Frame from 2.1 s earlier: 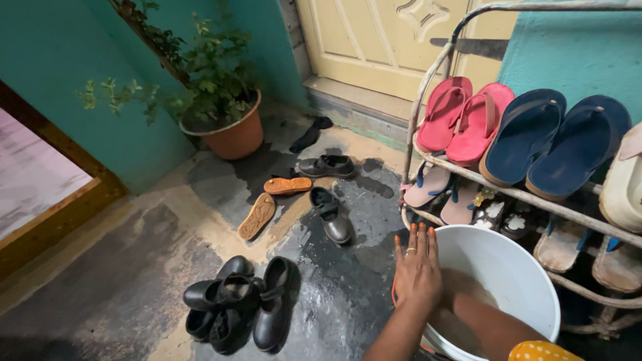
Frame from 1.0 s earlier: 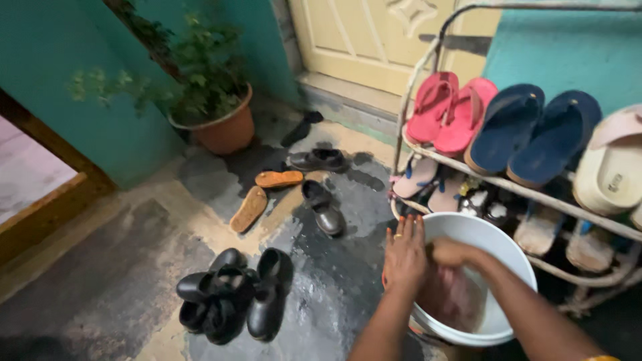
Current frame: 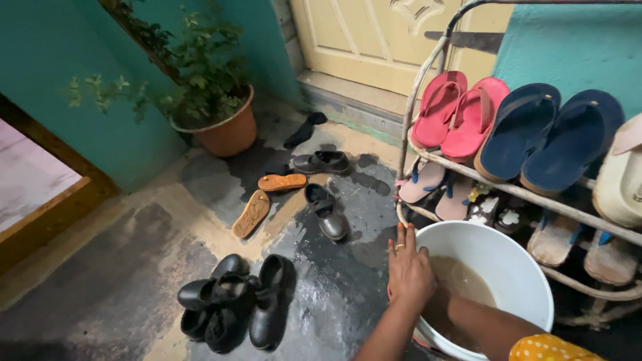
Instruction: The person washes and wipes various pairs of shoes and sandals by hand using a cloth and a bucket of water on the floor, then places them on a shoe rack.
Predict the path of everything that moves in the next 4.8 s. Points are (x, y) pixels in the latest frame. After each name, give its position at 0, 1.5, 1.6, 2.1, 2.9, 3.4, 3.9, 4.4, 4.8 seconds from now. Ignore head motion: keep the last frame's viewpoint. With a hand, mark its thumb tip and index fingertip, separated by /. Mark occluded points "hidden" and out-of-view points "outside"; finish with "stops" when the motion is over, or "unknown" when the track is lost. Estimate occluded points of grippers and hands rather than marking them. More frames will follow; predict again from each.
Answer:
pink striped cloth: hidden (478, 238) (481, 238) (488, 265) (476, 276) (470, 240) (471, 253) (457, 259) (454, 261)
left hand: (426, 261)/(422, 252) (486, 262)/(461, 216) (486, 254)/(461, 208) (506, 276)/(508, 262) (505, 280)/(484, 276) (485, 269)/(464, 250) (498, 273)/(480, 286) (484, 277)/(469, 280) (482, 275)/(470, 276)
right hand: (423, 313)/(423, 317) (495, 273)/(469, 213) (492, 268)/(467, 215) (464, 248)/(454, 205) (459, 242)/(460, 233) (471, 212)/(481, 186) (457, 235)/(460, 229) (448, 240)/(452, 235) (446, 243)/(450, 234)

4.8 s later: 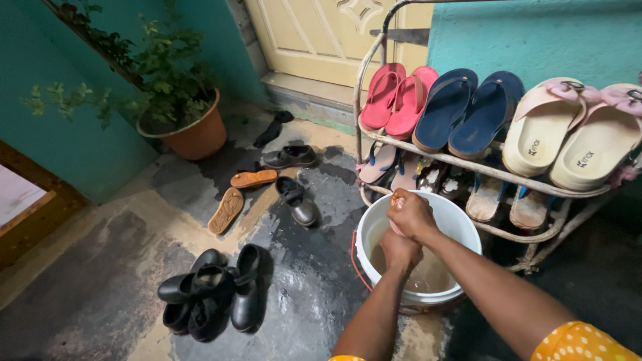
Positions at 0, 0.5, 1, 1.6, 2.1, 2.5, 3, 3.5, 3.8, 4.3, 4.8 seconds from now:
pink striped cloth: (397, 225) (397, 224) (384, 207) (302, 233) (302, 246) (275, 246) (286, 250) (288, 253) (284, 251) stops
orange flip-flop: (226, 211) (226, 211) (226, 211) (226, 211) (226, 211) (226, 211) (226, 211) (246, 214) (250, 222) stops
orange flip-flop: (254, 178) (254, 178) (254, 178) (254, 178) (254, 178) (254, 178) (254, 178) (254, 178) (254, 178) (231, 177) (229, 217)
left hand: (420, 233)/(412, 236) (420, 230)/(407, 230) (408, 222)/(394, 220) (307, 272)/(304, 252) (253, 253)/(248, 248) (242, 248)/(241, 241) (222, 236)/(196, 222) (253, 228)/(245, 227) (242, 191)/(231, 187) (229, 183)/(229, 180) (246, 211)/(238, 211)
right hand: (389, 210)/(393, 202) (390, 212)/(394, 201) (371, 183)/(377, 166) (314, 235)/(312, 212) (288, 225)/(287, 222) (276, 233)/(275, 231) (279, 231)/(271, 231) (278, 234)/(274, 233) (276, 233)/(273, 232) (276, 238)/(274, 235) (275, 236)/(271, 230)

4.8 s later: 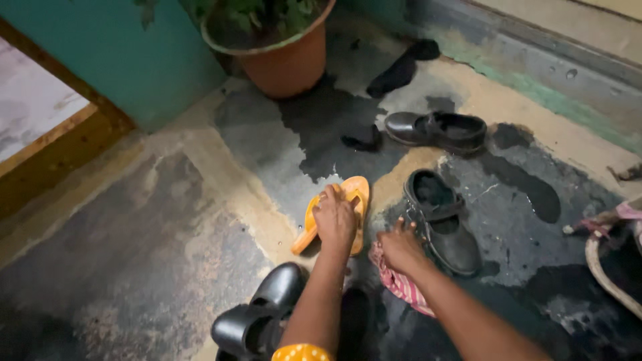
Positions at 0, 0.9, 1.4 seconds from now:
pink striped cloth: (399, 280) (477, 323) outside
orange flip-flop: (355, 223) outside outside
orange flip-flop: (329, 212) outside outside
left hand: (354, 204)/(341, 199) (441, 331)/(396, 316) outside
right hand: (389, 253)/(381, 237) (496, 300)/(494, 291) outside

